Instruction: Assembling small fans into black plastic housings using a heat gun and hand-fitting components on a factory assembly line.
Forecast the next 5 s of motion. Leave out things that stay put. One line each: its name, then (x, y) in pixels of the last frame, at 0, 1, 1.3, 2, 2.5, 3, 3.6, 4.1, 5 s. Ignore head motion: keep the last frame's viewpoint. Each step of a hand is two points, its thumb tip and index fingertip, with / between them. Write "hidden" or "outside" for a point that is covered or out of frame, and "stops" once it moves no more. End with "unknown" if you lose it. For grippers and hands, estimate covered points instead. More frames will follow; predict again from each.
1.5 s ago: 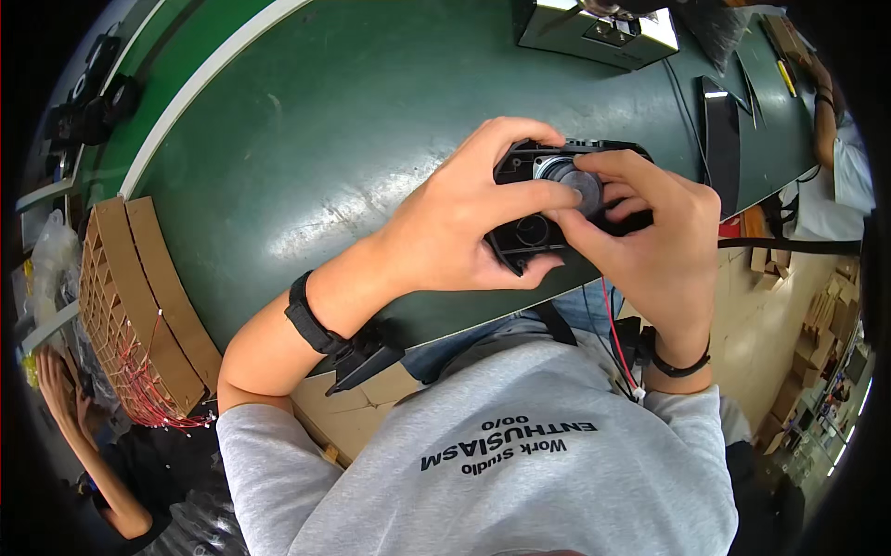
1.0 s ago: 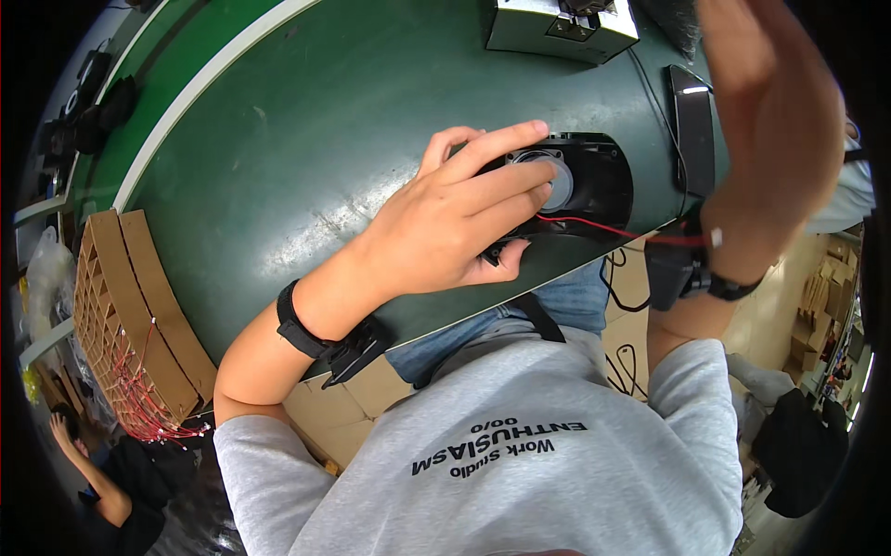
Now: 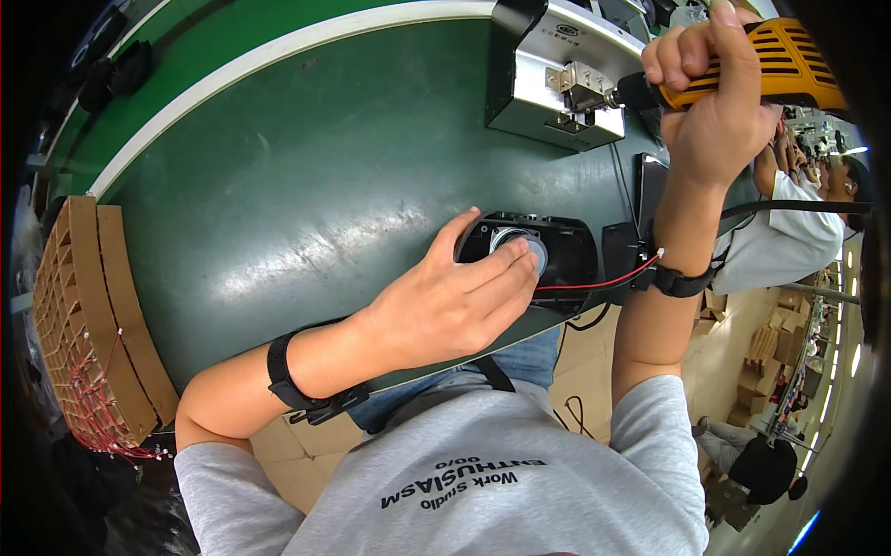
black plastic housing: (526, 259) (532, 260) (530, 260) (526, 257) (515, 236) stops
round silver speaker with red wire: (521, 253) (525, 251) (523, 252) (521, 249) (511, 230) stops
yellow electric screwdriver: (745, 69) (652, 258) (645, 257) (736, 246) (751, 82) (753, 84) (768, 178) (748, 263) (740, 291)
left hand: (508, 295)/(521, 279) (513, 302)/(527, 276) (512, 303)/(521, 283) (505, 298)/(520, 275) (494, 275)/(513, 255) (494, 276)/(513, 256) (493, 283)/(511, 253) (506, 256)/(513, 240) (501, 253)/(517, 236)
right hand: (740, 25)/(732, 17) (710, 291)/(688, 169) (710, 287)/(680, 165) (804, 243)/(756, 160) (746, 34)/(739, 21) (762, 35)/(752, 15) (827, 157)/(804, 81) (855, 280)/(795, 292) (819, 308)/(762, 320)

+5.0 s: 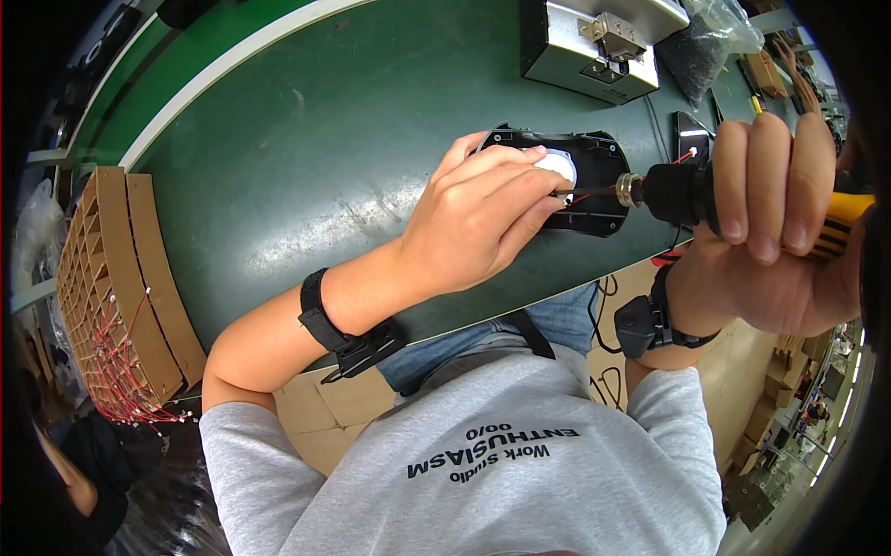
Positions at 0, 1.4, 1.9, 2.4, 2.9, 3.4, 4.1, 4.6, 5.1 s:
black plastic housing: (554, 179) (556, 196) (557, 191) (560, 192) (561, 189) (527, 169) outside (207, 6) (207, 6)
round silver speaker with red wire: (553, 171) (557, 171) (556, 169) (556, 169) (558, 168) (526, 178) (281, 30) (198, 9) (198, 9)
yellow electric screwdriver: (782, 208) (752, 243) (747, 250) (743, 248) (737, 226) (819, 162) (720, 57) (695, 49) (740, 55)
left hand: (542, 197)/(558, 180) (535, 238)/(557, 204) (537, 234)/(559, 202) (541, 233)/(564, 198) (540, 237)/(563, 197) (514, 222)/(529, 178) (253, 9)/(206, 8) outside (404, 84)/(378, 61)
right hand: (856, 229)/(806, 236) (774, 286)/(767, 176) (761, 296)/(770, 175) (757, 289)/(773, 166) (731, 237)/(738, 157) (796, 168)/(790, 71) (614, 91)/(617, 64) (587, 93)/(592, 67) (629, 81)/(635, 58)

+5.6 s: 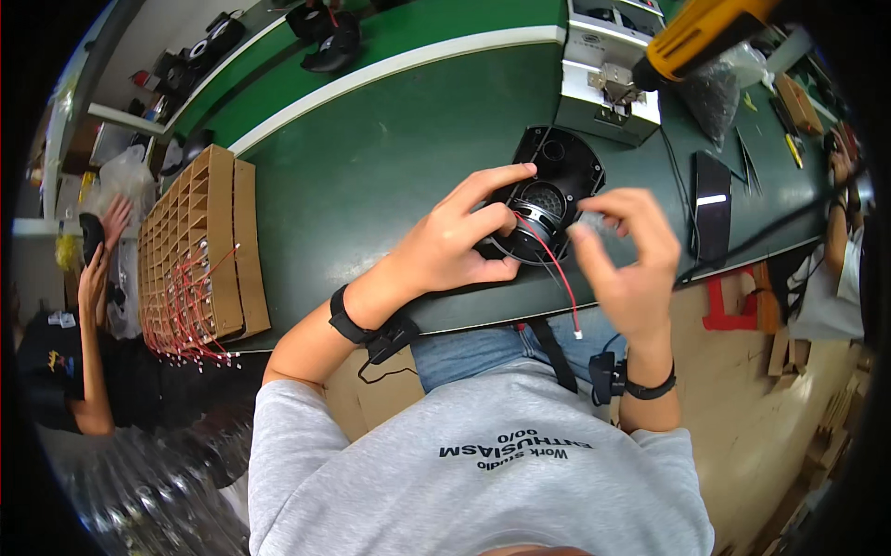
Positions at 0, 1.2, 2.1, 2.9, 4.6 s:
yellow electric screwdriver: (703, 31) (703, 31) hidden hidden (595, 56)
black plastic housing: (546, 195) (551, 246) (560, 256) stops
round silver speaker with red wire: (537, 211) (559, 237) (564, 247) stops
left hand: (510, 256)/(497, 234) (527, 265)/(556, 187) (544, 318)/(557, 217) (541, 319)/(558, 216) (547, 297)/(566, 266)
right hand: (582, 228)/(593, 207) (586, 265)/(587, 242) (555, 261)/(577, 235) (555, 261)/(572, 232) outside

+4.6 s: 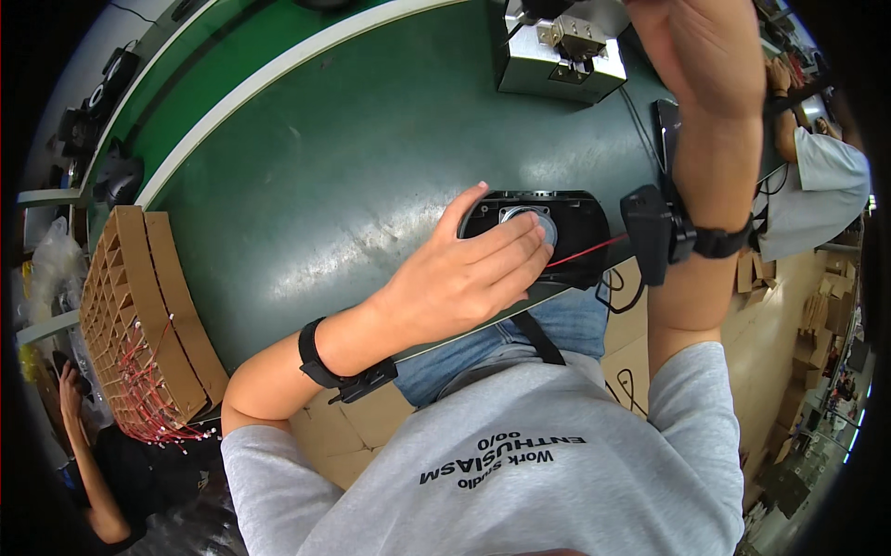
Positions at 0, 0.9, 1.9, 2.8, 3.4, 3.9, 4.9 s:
yellow electric screwdriver: (550, 7) outside (629, 173) (607, 165) (584, 154) (626, 151) (693, 151)
black plastic housing: (535, 239) (536, 219) (546, 218) (547, 216) (545, 219) (523, 204) (523, 204)
round silver speaker with red wire: (529, 231) (528, 213) (537, 214) (538, 211) (533, 213) (518, 200) (520, 197)
left hand: (523, 290)/(541, 255) (520, 264)/(539, 232) (533, 263)/(543, 237) (535, 263)/(539, 240) (528, 270)/(535, 244) (514, 251)/(530, 224) (507, 253)/(529, 217)

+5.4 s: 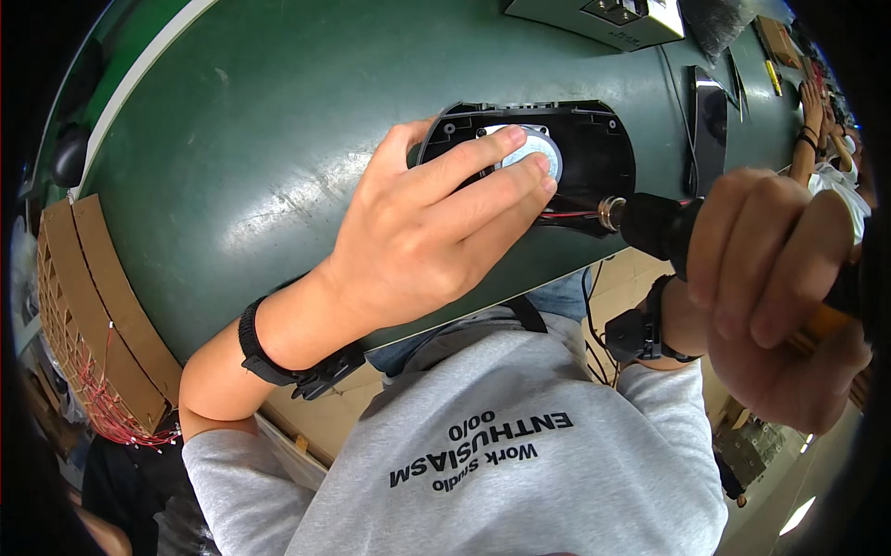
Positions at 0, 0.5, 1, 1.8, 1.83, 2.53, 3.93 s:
yellow electric screwdriver: (780, 271) (779, 309) (774, 348) (771, 342) (771, 341) (792, 313) hidden
black plastic housing: (529, 167) (534, 169) (531, 167) (533, 167) (533, 166) (534, 163) (89, 134)

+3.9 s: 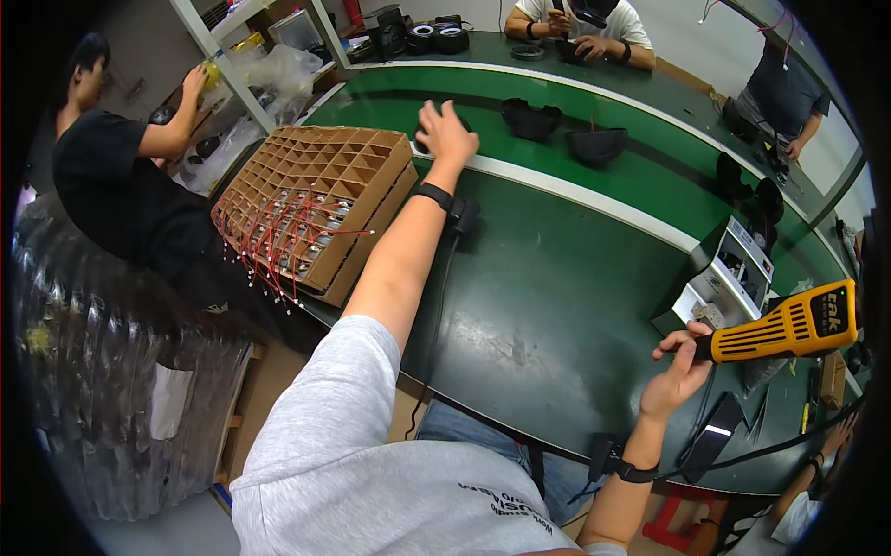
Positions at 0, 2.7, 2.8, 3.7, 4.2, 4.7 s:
yellow electric screwdriver: (782, 328) hidden (787, 297) stops
right hand: (692, 340)/(690, 323) (630, 326)/(641, 355) (632, 327)/(644, 356) (689, 188)/(678, 197) (649, 185)/(658, 193) (666, 248)/(618, 240)

